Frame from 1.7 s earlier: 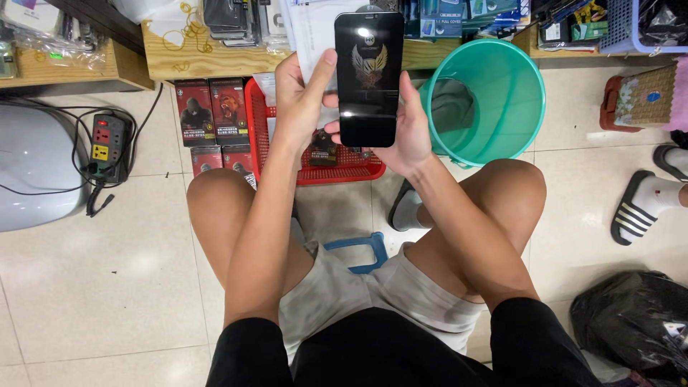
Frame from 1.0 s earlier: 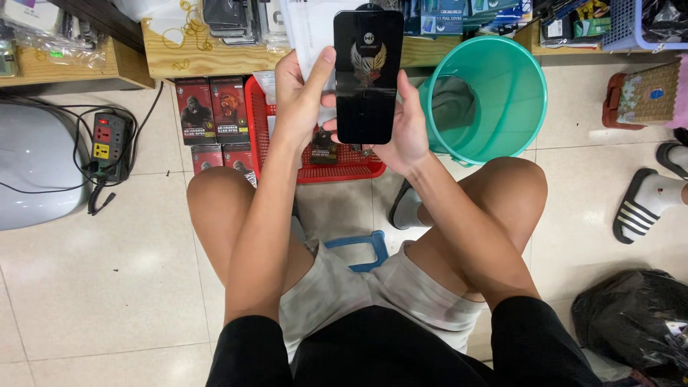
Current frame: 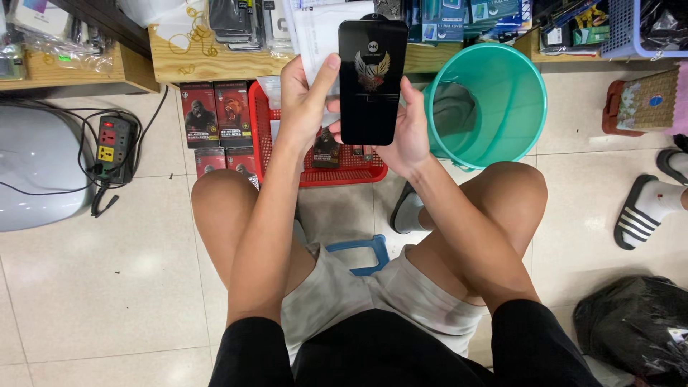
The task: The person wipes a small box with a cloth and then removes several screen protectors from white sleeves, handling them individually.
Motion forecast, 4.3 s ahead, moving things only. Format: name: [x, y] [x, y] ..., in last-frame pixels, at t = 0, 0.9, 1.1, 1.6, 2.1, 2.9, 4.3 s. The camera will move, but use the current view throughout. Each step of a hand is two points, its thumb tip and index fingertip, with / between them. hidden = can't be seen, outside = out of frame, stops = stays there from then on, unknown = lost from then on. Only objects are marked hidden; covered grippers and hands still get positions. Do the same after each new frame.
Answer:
black screen protector with winged logo: [371, 82] [371, 83] [371, 82] [371, 82] [371, 82] [382, 58] [359, 71]
white paper sleeve: [321, 54] [323, 55] [322, 56] [322, 54] [321, 53] [336, 57] [318, 56]
left hand: [339, 57]/[340, 74] [340, 54]/[340, 74] [340, 54]/[341, 72] [341, 56]/[342, 70] [341, 56]/[341, 68] [320, 50]/[335, 68] [334, 53]/[331, 74]
right hand: [403, 80]/[337, 97] [401, 80]/[341, 87] [401, 80]/[341, 85] [403, 81]/[335, 103] [403, 82]/[333, 106] [397, 86]/[379, 74] [389, 91]/[393, 68]

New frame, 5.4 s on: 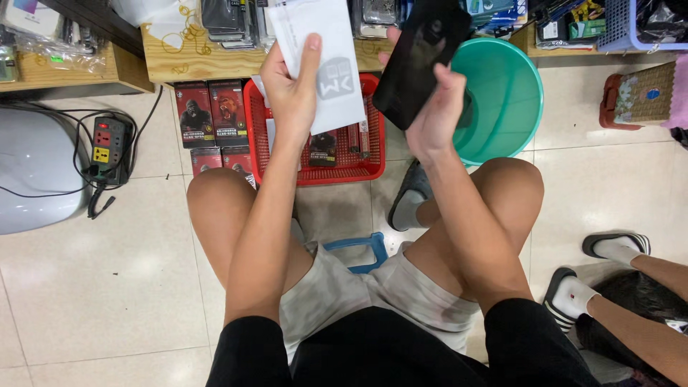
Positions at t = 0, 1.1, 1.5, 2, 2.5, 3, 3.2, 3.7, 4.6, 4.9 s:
black screen protector with winged logo: [421, 62] [415, 114] [415, 96] [384, 80] [379, 82] [364, 91] [357, 96] [375, 89] [420, 68] [460, 52]
white paper sleeve: [326, 65] [348, 82] [349, 82] [337, 65] [342, 66] [332, 60] [327, 58] [327, 65] [339, 72] [348, 88]
left hand: [314, 42]/[318, 44] [349, 59]/[354, 63] [348, 59]/[353, 62] [322, 49]/[333, 53] [340, 53]/[349, 50] [376, 81]/[336, 72] [367, 72]/[334, 66] [310, 41]/[317, 40] [324, 45]/[333, 56] [346, 59]/[326, 89]
right hand: [438, 67]/[416, 29] [447, 74]/[409, 113] [445, 73]/[405, 74] [414, 70]/[365, 56] [404, 70]/[364, 58] [384, 82]/[357, 59] [376, 89]/[355, 61] [405, 77]/[355, 70] [464, 48]/[397, 43] [522, 34]/[451, 13]

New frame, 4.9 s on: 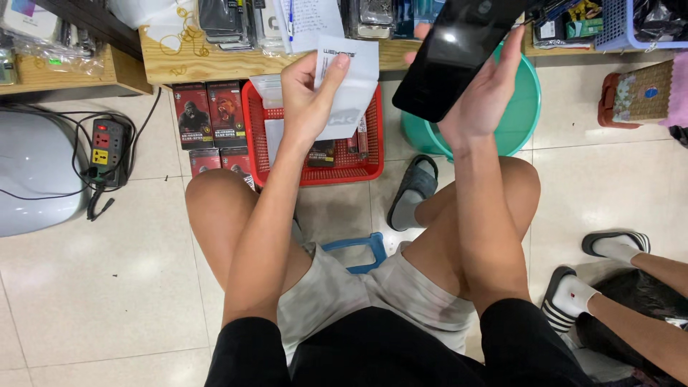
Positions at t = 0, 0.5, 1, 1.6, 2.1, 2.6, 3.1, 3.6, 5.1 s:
black screen protector with winged logo: [457, 52] [463, 50] [444, 53] [418, 55] [392, 65] hidden hidden hidden [374, 68]
white paper sleeve: [345, 88] [371, 124] [374, 129] [377, 128] [369, 129] [371, 105] [361, 103] [356, 97] [353, 86]
left hand: [343, 59]/[324, 89] [388, 105]/[380, 116] [390, 116]/[381, 124] [385, 102]/[363, 119] [378, 86]/[371, 105] [371, 81]/[362, 45] [368, 84]/[367, 84] [360, 72]/[359, 75] [361, 78]/[347, 86]
right hand: [518, 33]/[447, 13] [534, 21]/outside [502, 24]/[425, 10] [479, 37]/[384, 32] [441, 44]/[385, 49] [390, 71]/[392, 53] [399, 57]/[387, 56] [382, 67]/[385, 62] [372, 78]/[381, 82]

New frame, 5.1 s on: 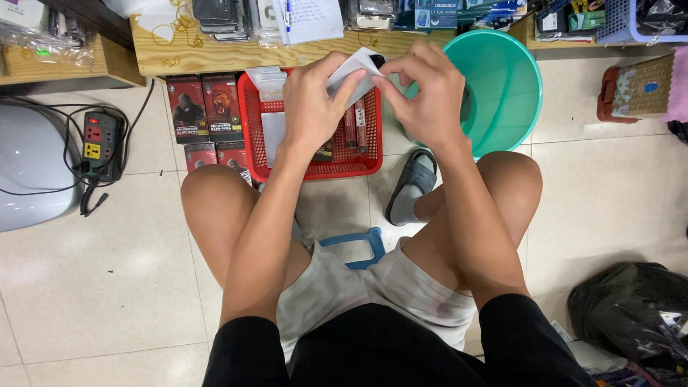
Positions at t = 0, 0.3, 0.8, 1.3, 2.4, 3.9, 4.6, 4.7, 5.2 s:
white paper sleeve: [354, 80] [355, 81] [353, 90] [350, 111] [325, 122] [323, 143] stops
white paper sleeve: [273, 134] [273, 134] [273, 134] [273, 134] [273, 134] [273, 136] [326, 71] [322, 68] [357, 74]
left hand: [363, 72]/[348, 79] [364, 74]/[350, 80] [356, 69]/[349, 77] [337, 52]/[321, 89] [243, 48]/[274, 45] [349, 74]/[362, 66] [363, 78]/[311, 34] [352, 64]/[306, 26] [371, 67]/[356, 34]
right hand: [374, 72]/[383, 76] [378, 70]/[391, 78] [396, 55]/[396, 41] [381, 64]/[379, 92] [332, 120]/[338, 130] [290, 145]/[295, 147] [358, 111]/[364, 108] [341, 143]/[354, 99] [361, 130]/[384, 123]

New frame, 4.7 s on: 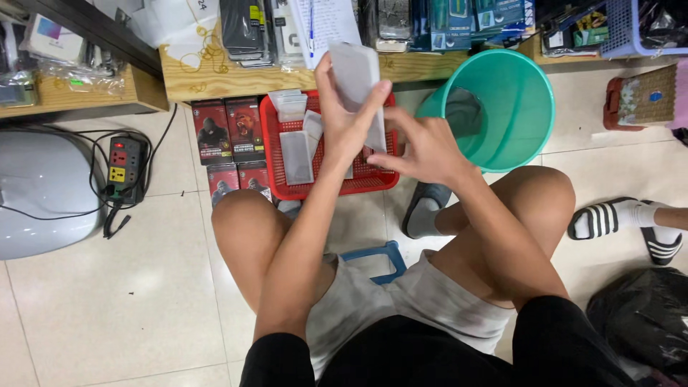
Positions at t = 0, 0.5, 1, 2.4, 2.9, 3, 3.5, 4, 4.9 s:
black screen protector with winged logo: hidden [374, 41] [421, 79] [493, 67] [421, 90] [416, 87] [408, 86] [409, 87] [410, 93]
white paper sleeve: [360, 91] [387, 95] [405, 98] [378, 93] [370, 73] [367, 68] [371, 74] [370, 72] [379, 76]
left hand: [384, 86]/[338, 53] [400, 88]/[382, 58] [409, 120]/[394, 66] [395, 98]/[352, 52] [366, 71]/[353, 44] [367, 72]/[375, 59] [381, 80]/[384, 66] [378, 81]/[380, 69] [391, 90]/[387, 76]
right hand: [369, 159]/[380, 117] [386, 146]/[409, 139] [431, 80]/[427, 86] [553, 54]/[478, 15] [457, 72]/[392, 67] [453, 72]/[385, 66] [446, 75]/[379, 76] [442, 76]/[387, 71] [438, 76]/[395, 67]

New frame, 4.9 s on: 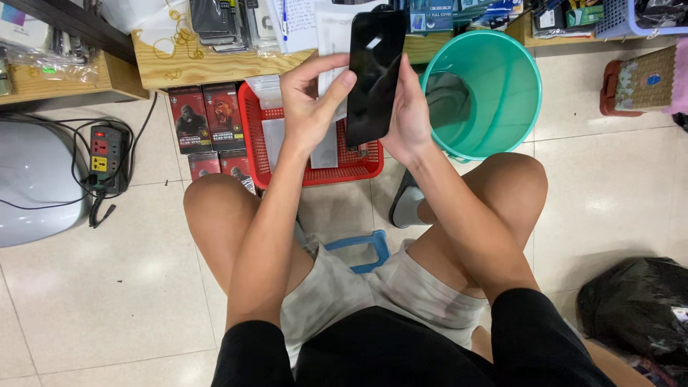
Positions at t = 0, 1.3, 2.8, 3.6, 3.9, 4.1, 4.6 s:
black screen protector with winged logo: [374, 77] [374, 82] [348, 62] [352, 68] [353, 70] [354, 68] [351, 73]
white paper sleeve: [335, 59] [347, 67] [306, 29] [326, 69] [328, 70] [331, 71] [336, 63]
left hand: [353, 74]/[349, 59] [367, 86]/[362, 61] [314, 49]/[322, 40] [328, 52]/[335, 43] [331, 54]/[336, 45] stops
right hand: [402, 58]/[358, 49] [391, 58]/[356, 55] [377, 73]/[387, 101] [368, 92]/[391, 119] [366, 92]/[392, 121] [369, 90]/[393, 117] [356, 99]/[374, 119]

